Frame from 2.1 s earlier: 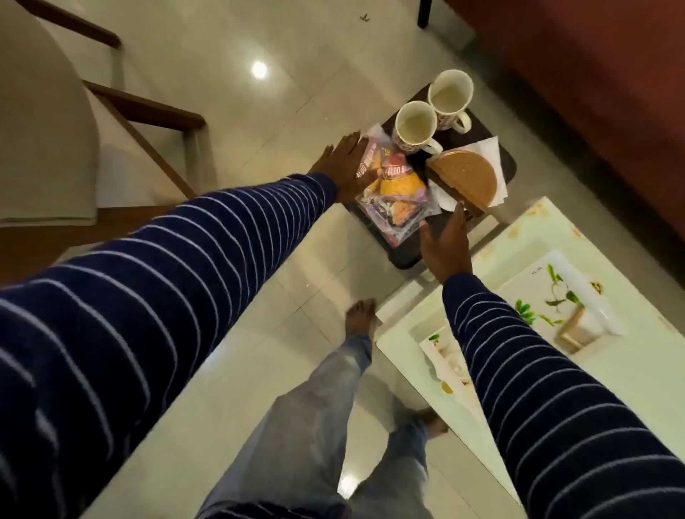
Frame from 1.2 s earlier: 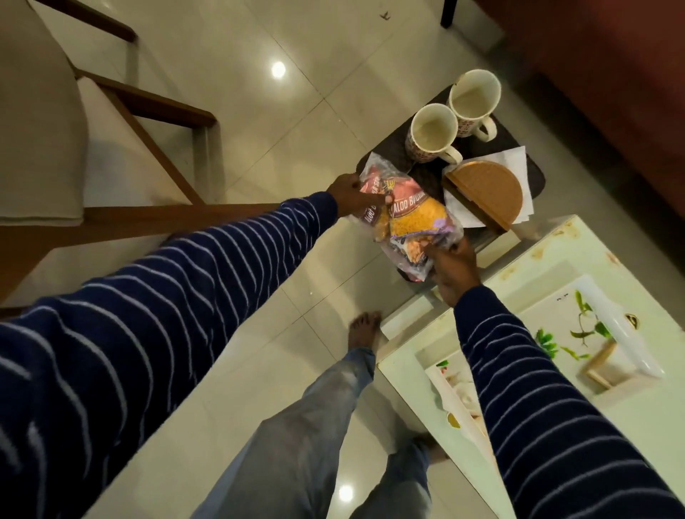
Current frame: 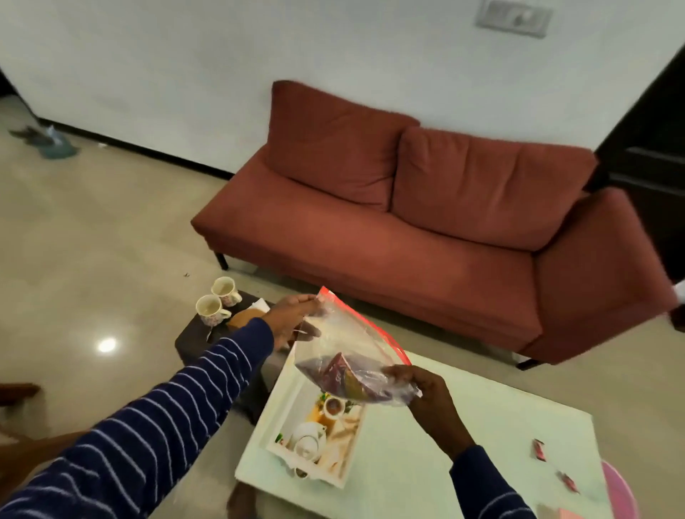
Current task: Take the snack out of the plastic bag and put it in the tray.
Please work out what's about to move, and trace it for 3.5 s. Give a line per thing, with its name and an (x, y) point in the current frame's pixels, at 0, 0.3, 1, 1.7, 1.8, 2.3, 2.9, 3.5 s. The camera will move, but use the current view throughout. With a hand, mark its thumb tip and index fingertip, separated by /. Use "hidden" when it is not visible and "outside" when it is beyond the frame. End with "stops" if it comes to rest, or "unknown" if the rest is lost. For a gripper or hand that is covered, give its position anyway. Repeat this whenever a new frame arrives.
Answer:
clear zip bag with red seal: (351, 353) (430, 380) (457, 352) (436, 393) (438, 379) (484, 330) (564, 405) (572, 439)
left hand: (327, 300)/(330, 310) (403, 304)/(398, 326) (453, 288)/(463, 296) (438, 281)/(448, 295) (434, 260)/(441, 280) (426, 203)/(441, 223) (519, 254)/(520, 283) (540, 275)/(532, 310)
right hand: (406, 398)/(396, 389) (485, 437)/(466, 415) (486, 309)/(489, 271) (459, 291)/(455, 278) (475, 293)/(471, 285) (617, 340)/(610, 325) (592, 306)/(563, 289) (565, 322)/(542, 316)

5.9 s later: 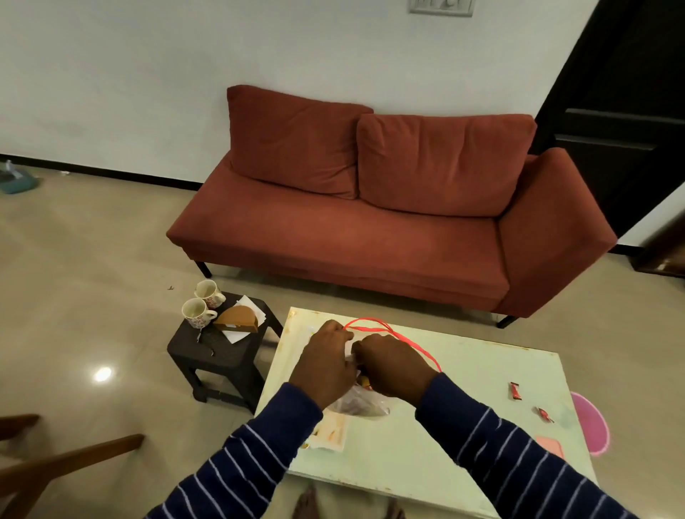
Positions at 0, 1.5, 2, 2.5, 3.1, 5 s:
clear zip bag with red seal: (369, 375) (296, 374) (311, 358) (333, 366) (314, 371) (313, 373)
red and yellow aloo bhujia packet: hidden hidden hidden hidden (339, 316) (336, 338)
salted peanuts packet: hidden hidden hidden hidden (313, 385) (327, 395)
left hand: (359, 353)/(355, 324) (280, 393)/(284, 370) (303, 379)/(306, 355) (317, 381)/(314, 357) (296, 391)/(298, 371) (303, 384)/(300, 365)
right hand: (365, 366)/(357, 360) (325, 338)/(335, 329) (309, 372)/(302, 371) (321, 389)/(320, 387) (355, 311)/(354, 312) (322, 392)/(317, 381)

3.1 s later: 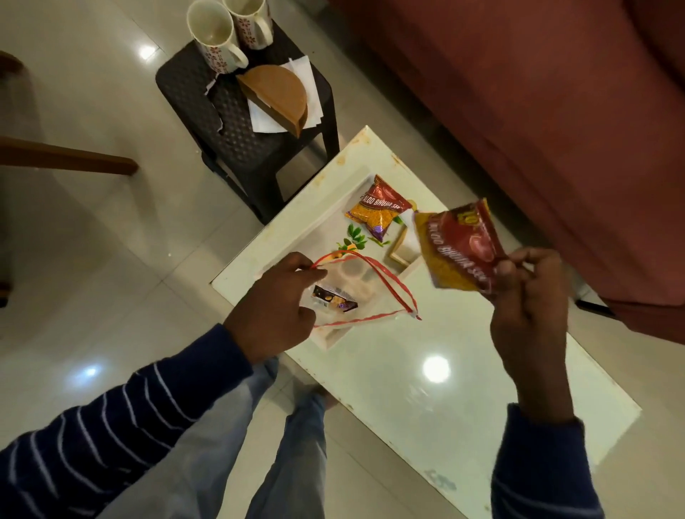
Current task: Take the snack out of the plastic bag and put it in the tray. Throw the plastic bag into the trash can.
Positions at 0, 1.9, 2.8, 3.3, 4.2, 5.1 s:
clear zip bag with red seal: (348, 294) (345, 290) (319, 303) (358, 349) hidden hidden
red and yellow aloo bhujia packet: (462, 248) (411, 236) stops
salted peanuts packet: (335, 299) (345, 333) (373, 247) stops
left hand: (302, 310)/(323, 273) (320, 298)/(332, 262) (295, 334)/(292, 327) (329, 339)/(334, 325) unknown
right hand: (500, 260)/(496, 260) (342, 342)/(344, 319) (364, 245)/(375, 243) (481, 326)/(457, 311) unknown

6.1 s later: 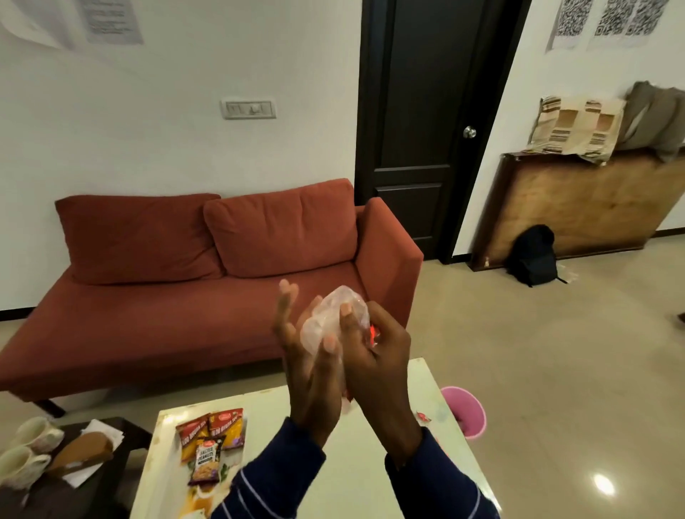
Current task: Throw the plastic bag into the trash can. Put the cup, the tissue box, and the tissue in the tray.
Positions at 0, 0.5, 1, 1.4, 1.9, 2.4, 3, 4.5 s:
clear zip bag with red seal: (336, 321) (386, 362) (428, 383) (490, 369) (513, 367) (470, 386) (470, 379) hidden
left hand: (337, 326)/(312, 291) (392, 320)/(384, 338) (424, 357)/(422, 352) (479, 342)/(485, 352) (520, 397)/(517, 405) (471, 413)/(469, 417) (462, 403)/(460, 403) (196, 486)/(161, 485)
right hand: (345, 305)/(345, 326) (401, 349)/(389, 326) (424, 396)/(422, 364) (495, 381)/(486, 358) (520, 372)/(513, 363) (478, 391)/(478, 384) (496, 376)/(497, 379) (292, 418)/(289, 406)

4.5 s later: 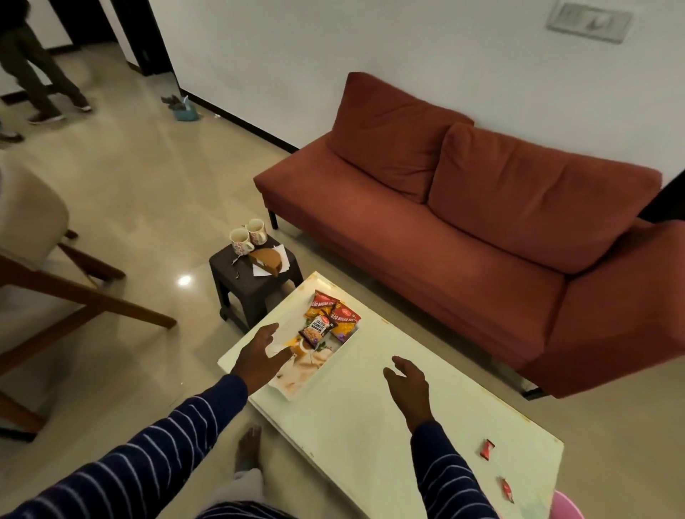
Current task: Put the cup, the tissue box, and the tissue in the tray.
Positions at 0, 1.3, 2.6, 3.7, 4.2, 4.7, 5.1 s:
white patterned mug: (241, 241) (241, 241) (242, 240) (267, 350) (264, 344) stops
left hand: (290, 345)/(275, 323) (209, 246)/(203, 235) (239, 243)/(241, 233) (262, 357)/(271, 336) (256, 350)/(270, 329) (238, 249)/(237, 234) (250, 238)/(256, 217)
right hand: (384, 368)/(389, 356) (284, 253)/(291, 250) (247, 241)/(245, 246) (275, 354)/(274, 360) (267, 352)/(273, 351) (272, 259)/(276, 260) (260, 228)/(262, 229)

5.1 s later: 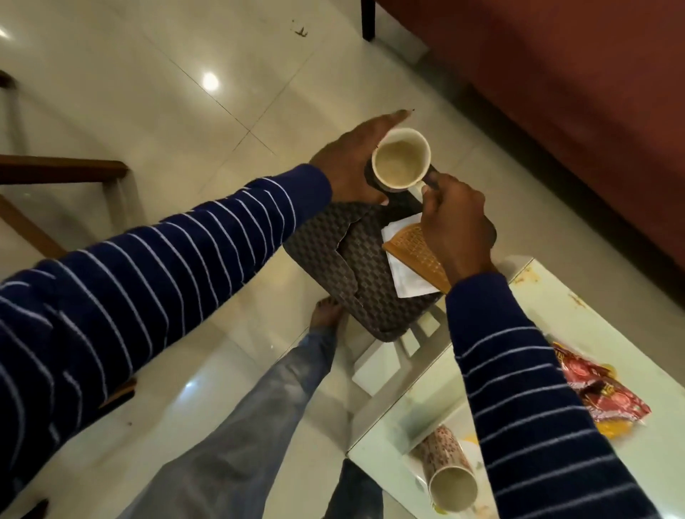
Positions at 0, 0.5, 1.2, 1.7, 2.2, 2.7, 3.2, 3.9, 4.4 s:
white patterned mug: (401, 162) (430, 173) outside outside stops
brown semicircular tissue holder: (420, 255) (420, 255) (420, 255) (420, 255) (420, 255) (431, 257) (428, 256) (489, 424) (501, 453)
left hand: (389, 204)/(399, 113) (437, 220)/(438, 142) outside outside/(507, 515) outside/(531, 502) (421, 268)/(403, 231) (405, 254)/(397, 237) (468, 434)/(488, 401) (476, 452)/(504, 430)
right hand: (431, 183)/(429, 173) (467, 216)/(465, 208) outside outside outside (491, 363)/(493, 346) (458, 284)/(458, 285) (508, 475)/(547, 453) (515, 494)/(540, 470)

